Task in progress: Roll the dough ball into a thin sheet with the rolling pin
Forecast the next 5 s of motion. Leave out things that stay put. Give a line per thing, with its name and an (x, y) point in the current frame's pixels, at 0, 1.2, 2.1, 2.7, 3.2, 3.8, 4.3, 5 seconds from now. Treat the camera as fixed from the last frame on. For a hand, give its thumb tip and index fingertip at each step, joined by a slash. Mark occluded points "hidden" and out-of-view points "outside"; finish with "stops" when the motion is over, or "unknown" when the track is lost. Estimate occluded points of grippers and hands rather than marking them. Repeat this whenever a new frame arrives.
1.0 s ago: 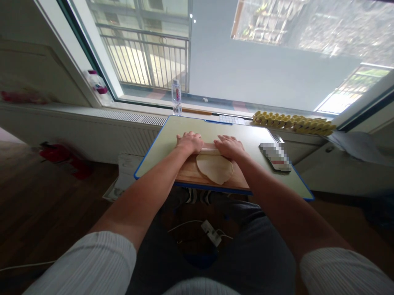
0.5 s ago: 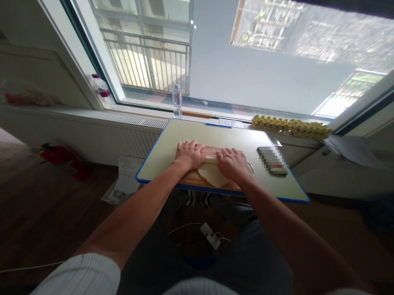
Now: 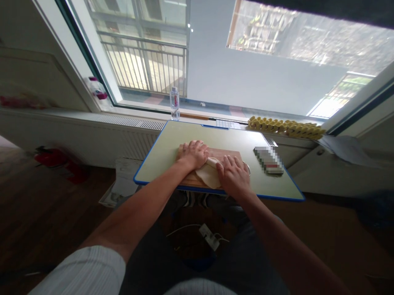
wooden rolling pin: (212, 162) (217, 157) (205, 171) (208, 164) (210, 159) (211, 159) (207, 166) (209, 159)
left hand: (207, 151)/(207, 147) (213, 147)/(214, 143) (197, 161)/(199, 153) (202, 156)/(204, 149) (209, 146)/(207, 140) (214, 150)/(209, 142) (208, 156)/(204, 148) (210, 148)/(205, 143)
right hand: (219, 164)/(224, 156) (225, 157)/(223, 153) (206, 180)/(216, 166) (211, 168)/(219, 159) unknown

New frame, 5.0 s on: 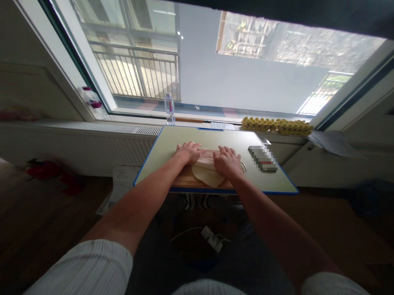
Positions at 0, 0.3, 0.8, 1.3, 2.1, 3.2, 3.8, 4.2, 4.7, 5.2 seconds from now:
left hand: (206, 150)/(201, 145) (206, 145)/(201, 142) (205, 154)/(200, 148) (206, 151)/(200, 147) (203, 143)/(197, 145) (203, 137)/(197, 142) (204, 131)/(199, 137) (204, 133)/(199, 137) (198, 147)/(195, 148) (199, 148)/(195, 147)
right hand: (216, 152)/(219, 147) (216, 150)/(218, 146) (214, 159)/(218, 150) (213, 154)/(217, 147) (212, 151)/(214, 147) (212, 143)/(217, 148) (212, 140)/(218, 145) (212, 141)/(218, 144) (213, 154)/(218, 152) unknown

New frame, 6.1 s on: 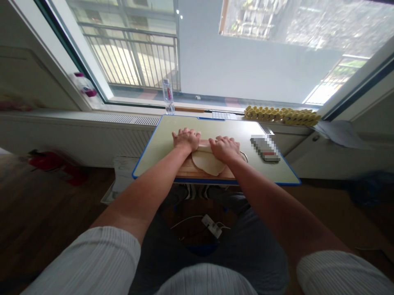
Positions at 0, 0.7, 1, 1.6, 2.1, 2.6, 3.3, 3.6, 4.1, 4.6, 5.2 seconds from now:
wooden rolling pin: (205, 149) (207, 146) (208, 144) (207, 146) (205, 160) (206, 159) (206, 160) (205, 164) (205, 161) (217, 154) (218, 152)
left hand: (199, 132)/(196, 135) (204, 131)/(199, 132) (204, 128)/(198, 130) (204, 132)/(199, 134) (198, 154)/(196, 146) (201, 152)/(200, 143) (200, 153)/(200, 148) (197, 160)/(198, 151) (198, 161)/(196, 150) (201, 162)/(197, 153) (195, 154)/(194, 144)
right hand: (210, 140)/(213, 142) (209, 133)/(216, 136) (210, 129)/(217, 134) (210, 133)/(218, 135) (207, 163)/(214, 151) (208, 165)/(216, 152) (207, 170)/(214, 156) (207, 179)/(212, 163) (216, 171)/(213, 164) (229, 166)/(229, 160) (231, 166)/(230, 160)

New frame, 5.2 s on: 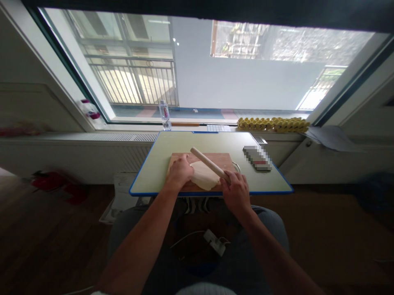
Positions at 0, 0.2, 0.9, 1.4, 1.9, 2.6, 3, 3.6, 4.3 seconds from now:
wooden rolling pin: (211, 165) (211, 164) (218, 160) (219, 158) (212, 158) (203, 159) (203, 159) (204, 159) (204, 163)
left hand: (189, 168)/(189, 158) (188, 170)/(190, 167) (195, 155)/(195, 154) (204, 162)/(209, 156) (197, 157)/(198, 154) (183, 143)/(187, 142) (194, 153)/(193, 152) (194, 150)/(193, 149) (196, 154)/(195, 152)
right hand: (223, 178)/(222, 172) (224, 177)/(223, 171) (229, 175)/(228, 169) (231, 172)/(230, 166) (225, 171)/(224, 166) (218, 165)/(215, 161) unknown

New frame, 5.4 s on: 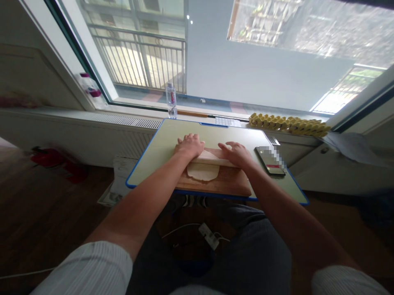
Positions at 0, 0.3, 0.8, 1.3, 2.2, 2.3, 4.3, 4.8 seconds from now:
wooden rolling pin: (211, 161) (211, 160) (211, 163) (212, 166) (213, 177) (213, 178) (212, 161) (211, 163)
left hand: (204, 142)/(199, 138) (204, 141)/(200, 140) (205, 146)/(202, 146) (206, 151)/(203, 144) (205, 165)/(202, 154) (205, 167)/(202, 155) (202, 143)/(200, 145) (202, 152)/(200, 150)
right hand: (219, 144)/(224, 144) (219, 146)/(225, 144) (221, 152)/(223, 146) (222, 157)/(226, 147) (225, 171)/(227, 165) (225, 173)/(228, 167) (221, 151)/(224, 149) (222, 156)/(222, 156)

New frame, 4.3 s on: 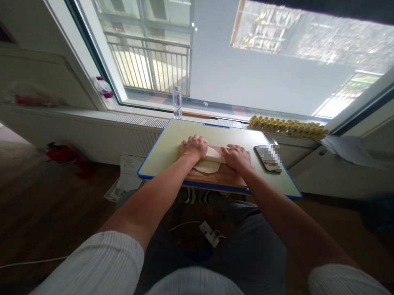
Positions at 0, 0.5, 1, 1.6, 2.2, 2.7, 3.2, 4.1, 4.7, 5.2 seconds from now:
wooden rolling pin: (214, 158) (213, 159) (213, 155) (214, 151) (215, 150) (214, 151) (213, 157) (212, 154) (215, 148) (215, 148)
left hand: (205, 141)/(203, 143) (205, 148)/(203, 148) (207, 140)/(205, 141) (209, 133)/(206, 134) (210, 130)/(207, 131) (210, 136)/(207, 137) (206, 146)/(204, 143) (208, 141)/(205, 141) (208, 129)/(206, 130) (210, 130)/(206, 131)
right hand: (222, 149)/(225, 148) (223, 153)/(223, 153) (222, 145)/(222, 144) (222, 137)/(225, 139) (221, 134)/(226, 137) (219, 140)/(225, 140) (220, 150)/(223, 148) unknown

